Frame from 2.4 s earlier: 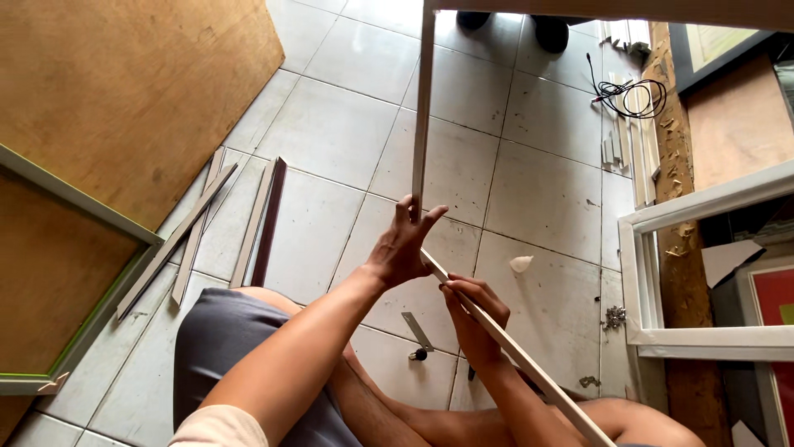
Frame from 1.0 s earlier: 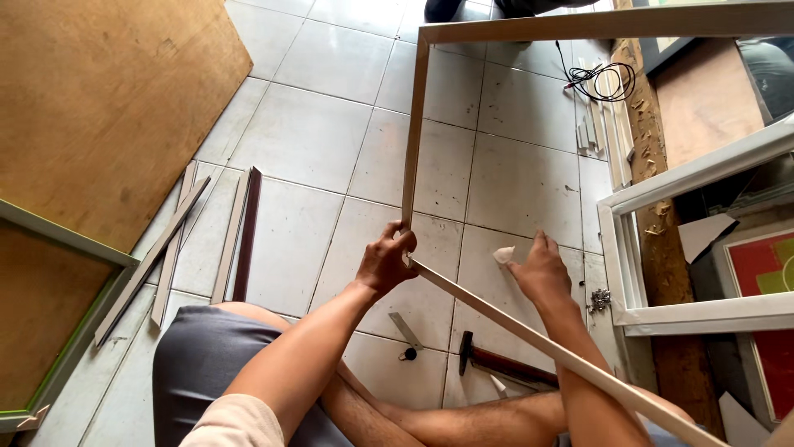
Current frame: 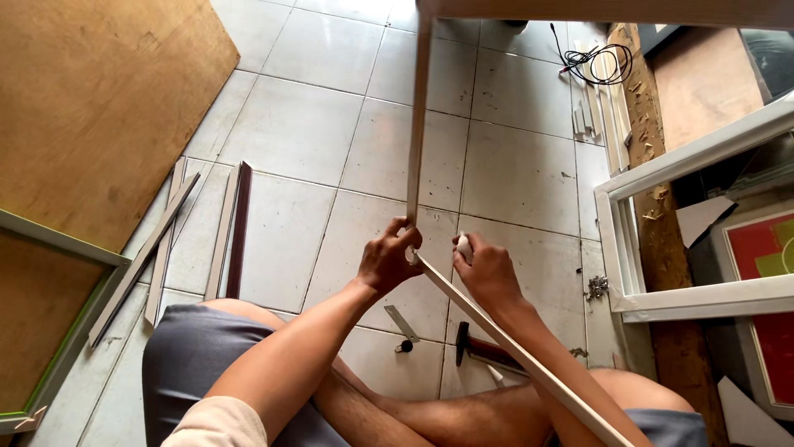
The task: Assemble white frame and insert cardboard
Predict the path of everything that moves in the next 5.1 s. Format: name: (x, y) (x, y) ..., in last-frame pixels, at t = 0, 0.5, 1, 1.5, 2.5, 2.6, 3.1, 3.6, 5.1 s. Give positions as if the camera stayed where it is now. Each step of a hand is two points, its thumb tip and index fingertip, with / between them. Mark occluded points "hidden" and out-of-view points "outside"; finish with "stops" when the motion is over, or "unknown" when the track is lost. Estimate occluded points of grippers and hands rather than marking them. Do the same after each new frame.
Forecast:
thin white picture frame: (546, 199) (519, 195) (509, 200) (504, 203) (503, 203) (503, 203) (504, 201) (518, 194) (478, 142)
small white glue bottle: (465, 246) (452, 253) (444, 252) (442, 254) (440, 253) (439, 253) (451, 247) (477, 244) hidden
left hand: (416, 262)/(414, 248) (422, 260)/(417, 246) (424, 260)/(420, 245) (423, 260)/(418, 246) (423, 257)/(417, 246) (423, 258)/(417, 246) (420, 259)/(417, 247) (422, 255)/(417, 243) (363, 197)/(384, 213)
right hand: (457, 252)/(458, 241) (452, 262)/(453, 249) (447, 259)/(444, 244) (443, 261)/(439, 247) (439, 259)/(433, 245) (438, 258)/(432, 245) (451, 255)/(451, 244) (474, 248)/(474, 235) (523, 217)/(513, 245)

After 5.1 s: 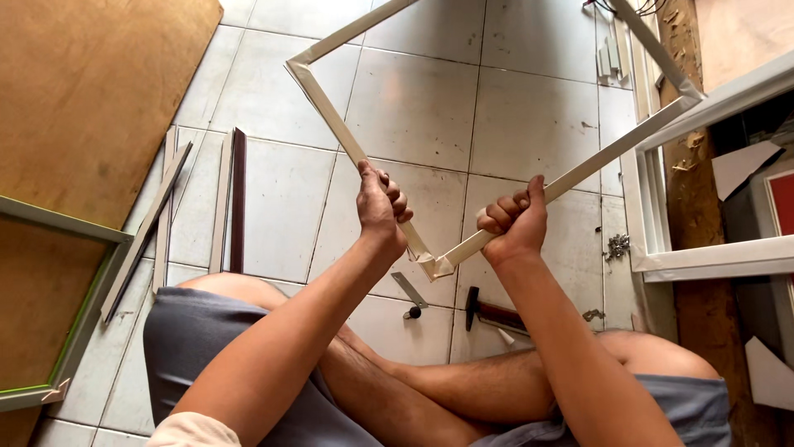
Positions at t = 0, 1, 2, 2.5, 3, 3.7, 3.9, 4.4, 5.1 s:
thin white picture frame: (486, 93) (479, 99) (480, 98) (481, 96) (480, 97) (478, 97) (478, 97) (480, 95) (520, 78)
left hand: (361, 162)/(384, 178) (358, 171)/(383, 187) (357, 172)/(382, 190) (357, 174)/(382, 191) (358, 174)/(382, 192) (356, 175)/(380, 194) (355, 176)/(380, 194) (356, 176)/(381, 195) (373, 158)/(352, 171)
right hand: (537, 176)/(526, 208) (539, 171)/(525, 192) (539, 172)/(523, 192) (537, 173)/(522, 192) (536, 173)/(521, 192) (532, 173)/(518, 192) (531, 173)/(517, 191) (533, 173)/(519, 191) (548, 161)/(534, 191)

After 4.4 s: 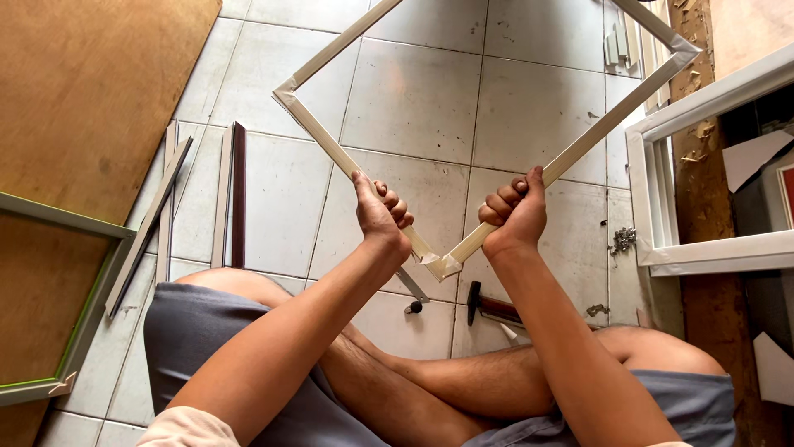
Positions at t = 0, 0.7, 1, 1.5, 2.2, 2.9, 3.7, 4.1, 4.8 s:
thin white picture frame: (481, 87) (522, 69) (518, 56) (407, 61) (316, 61) (369, 107) stops
small white glue bottle: (485, 210) (485, 210) (485, 210) (485, 210) (485, 210) (436, 234) (425, 241) stops
left hand: (355, 171)/(380, 190) (371, 154)/(351, 167) (484, 198)/(476, 182) (376, 189)/(385, 156) (295, 157)/(328, 160) (341, 170)/(366, 177) stops
right hand: (536, 167)/(521, 185) (551, 154)/(536, 186) (535, 134)/(514, 168) (386, 133)/(375, 137) (521, 199)/(532, 174) (427, 244)/(432, 234) (416, 246)/(419, 240) stops

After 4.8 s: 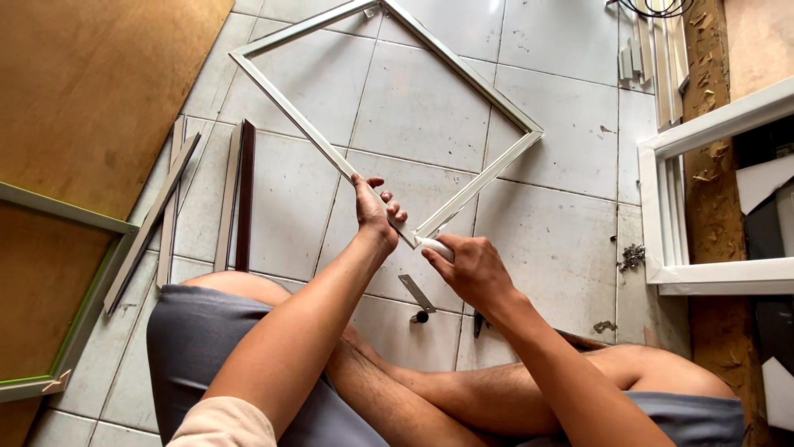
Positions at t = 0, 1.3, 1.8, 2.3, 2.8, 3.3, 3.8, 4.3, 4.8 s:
thin white picture frame: (388, 109) (389, 110) (390, 109) (385, 113) (388, 103) (406, 6) (403, 43) (388, 107) (392, 51)
small white glue bottle: (435, 247) (525, 211) (528, 222) stops
left hand: (354, 175)/(378, 182) (355, 174)/(378, 181) (380, 174)/(385, 178) (371, 177)/(381, 184) (379, 154)/(391, 165) (305, 134)/(325, 136) (285, 137)/(323, 163) (259, 112)/(279, 152) (268, 90)/(299, 129)
right hand: (427, 251)/(428, 246) (518, 217)/(525, 204) (430, 271)/(432, 233) (414, 286)/(407, 276) (493, 214)/(495, 180) (517, 18)/(512, 40) (541, 153)/(526, 136) (588, 191)/(552, 216) (665, 195)/(629, 214)

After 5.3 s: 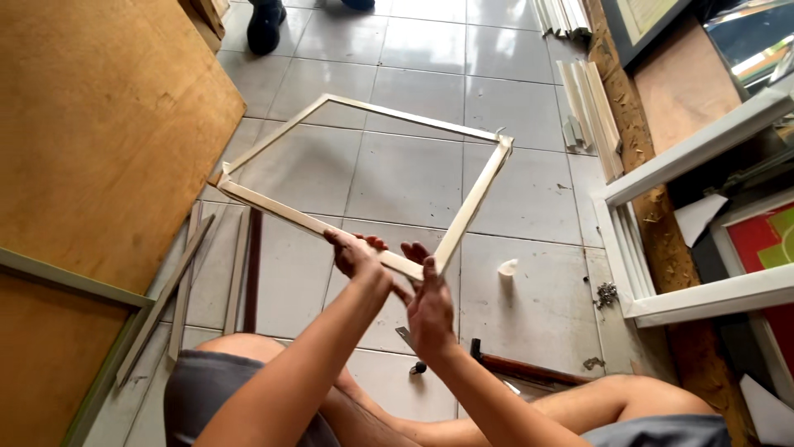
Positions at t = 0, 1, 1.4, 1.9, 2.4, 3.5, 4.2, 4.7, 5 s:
thin white picture frame: (372, 176) (482, 129) (513, 142) (510, 163) (479, 200) (526, 214) (518, 240) (516, 245) (516, 251)
small white glue bottle: (506, 268) (506, 268) (506, 268) (506, 268) (506, 268) (504, 271) (466, 287) (459, 292) (456, 296)
left hand: (326, 233)/(358, 239) (346, 179)/(363, 180) (377, 187)/(396, 181) (370, 186)/(385, 206) (376, 179)/(383, 209) (421, 209)/(429, 241) (431, 211)/(436, 244) stops
right hand: (433, 260)/(415, 245) (591, 213)/(550, 200) (542, 227)/(525, 256) (513, 255)/(488, 285) (425, 314)/(414, 322) (506, 282)/(515, 251) (472, 297)/(466, 288) (461, 302)/(453, 291) (459, 304)/(456, 300)

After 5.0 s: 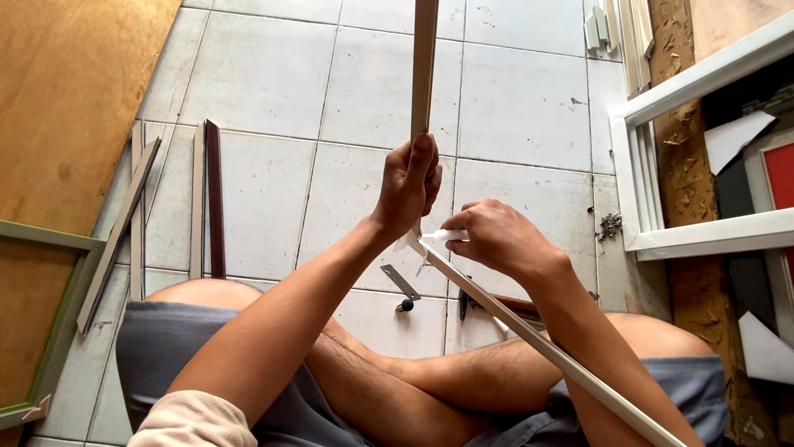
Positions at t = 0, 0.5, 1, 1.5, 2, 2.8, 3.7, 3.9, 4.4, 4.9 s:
thin white picture frame: (527, 186) (524, 189) (522, 191) (520, 192) (532, 186) (534, 172) (454, 33) (440, 60) (430, 71) (432, 50)
small white glue bottle: (450, 236) (450, 236) (449, 236) (449, 235) (480, 185) (473, 202) hidden hidden hidden hidden
left hand: (423, 133)/(430, 171) (423, 132)/(431, 170) (422, 132)/(429, 171) (421, 132)/(429, 171) (422, 135)/(426, 175) (425, 135)/(429, 175) (330, 148)/(364, 180) (316, 170)/(348, 197) (317, 169)/(352, 196) (324, 165)/(352, 193)
right hand: (454, 244)/(450, 239) (452, 245)/(448, 241) (452, 245)/(455, 248) (455, 242)/(454, 248) (477, 192)/(477, 182) (473, 268)/(458, 221) (511, 167)/(483, 209) (480, 174)/(467, 214) (490, 173)/(472, 214) (477, 176)/(462, 216)

